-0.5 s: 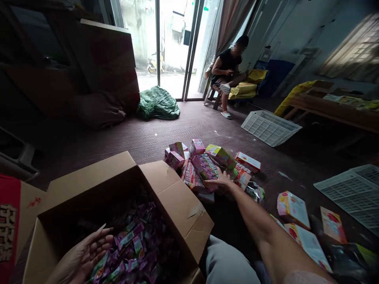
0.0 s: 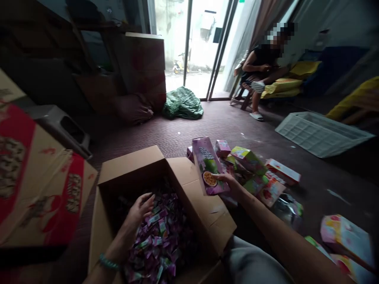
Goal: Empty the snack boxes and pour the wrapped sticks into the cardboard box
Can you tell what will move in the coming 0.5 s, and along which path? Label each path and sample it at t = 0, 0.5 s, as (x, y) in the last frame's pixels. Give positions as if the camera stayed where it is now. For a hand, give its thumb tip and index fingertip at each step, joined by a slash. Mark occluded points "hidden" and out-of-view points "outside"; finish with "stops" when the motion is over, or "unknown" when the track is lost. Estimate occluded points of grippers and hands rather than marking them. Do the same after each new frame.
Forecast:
purple passion fruit snack box: (208, 166) (148, 227)
left hand: (153, 197)/(151, 194) (132, 212)/(135, 218)
right hand: (214, 177)/(209, 169) (169, 190)/(161, 194)

